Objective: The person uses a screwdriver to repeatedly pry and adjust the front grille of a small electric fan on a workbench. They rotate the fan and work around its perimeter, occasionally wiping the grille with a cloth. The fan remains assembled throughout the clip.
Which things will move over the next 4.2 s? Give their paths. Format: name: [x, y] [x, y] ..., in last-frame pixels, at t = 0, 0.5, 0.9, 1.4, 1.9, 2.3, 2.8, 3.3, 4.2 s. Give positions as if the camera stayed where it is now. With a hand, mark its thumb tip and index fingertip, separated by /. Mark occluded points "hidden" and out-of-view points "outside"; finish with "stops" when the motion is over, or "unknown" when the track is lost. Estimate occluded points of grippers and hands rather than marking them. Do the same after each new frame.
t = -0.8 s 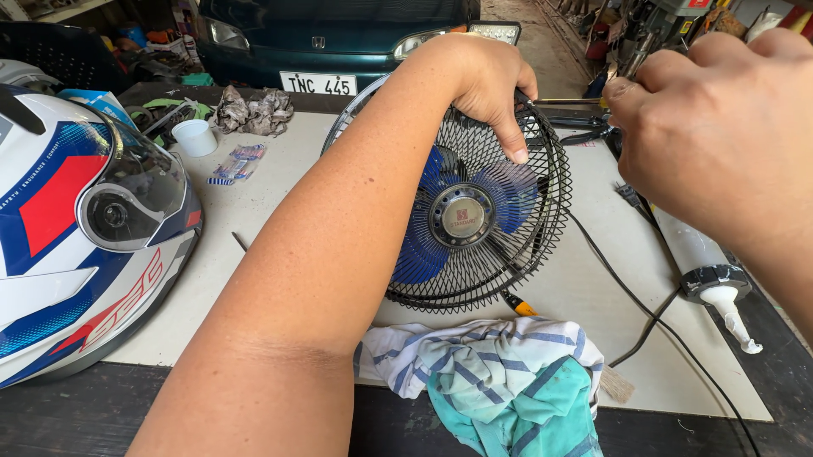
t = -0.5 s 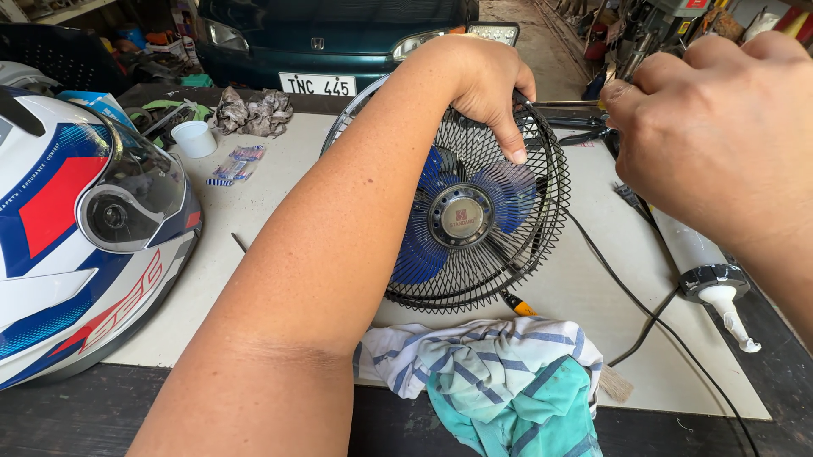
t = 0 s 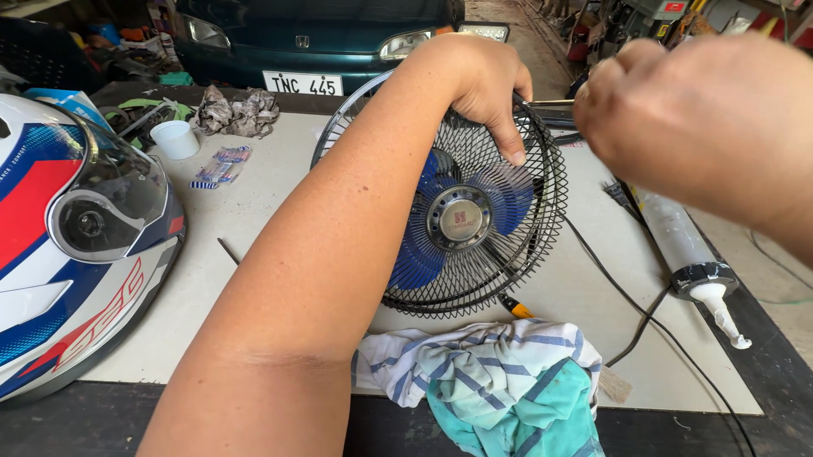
yellow-handled screwdriver: [577, 100] [588, 81] [545, 102] [560, 97] [580, 89] [563, 89] [597, 94] [550, 100] [569, 98]
left hand: [511, 168]/[519, 94] [509, 162]/[520, 89] [505, 166]/[511, 96] [507, 165]/[515, 92] [503, 166]/[510, 95] [504, 161]/[512, 90] [506, 166]/[510, 93] [505, 166]/[508, 94] [501, 166]/[496, 103]
right hand: [626, 113]/[624, 99] [623, 89]/[615, 73] [598, 115]/[610, 112] [618, 130]/[628, 114] [579, 81]/[590, 78] [628, 105]/[626, 87] [604, 114]/[611, 105] [632, 117]/[641, 110] [608, 116]/[617, 117]

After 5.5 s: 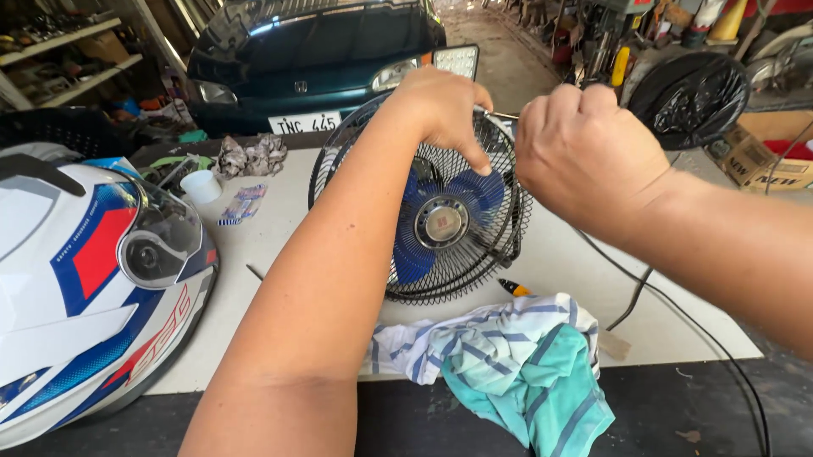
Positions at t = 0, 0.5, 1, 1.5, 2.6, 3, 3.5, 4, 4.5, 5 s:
yellow-handled screwdriver: [517, 119] [529, 148] [551, 157] [545, 152] [526, 138] [531, 146] [536, 134] [528, 131] [550, 147] [525, 137]
right hand: [552, 148]/[567, 137] [555, 168]/[565, 161] [556, 168]/[565, 153] [547, 168]/[559, 153] [544, 145]/[563, 145] [555, 175]/[566, 158] [561, 163]/[567, 150] [562, 161]/[569, 149] [558, 155]/[574, 137] [527, 149]/[558, 128]

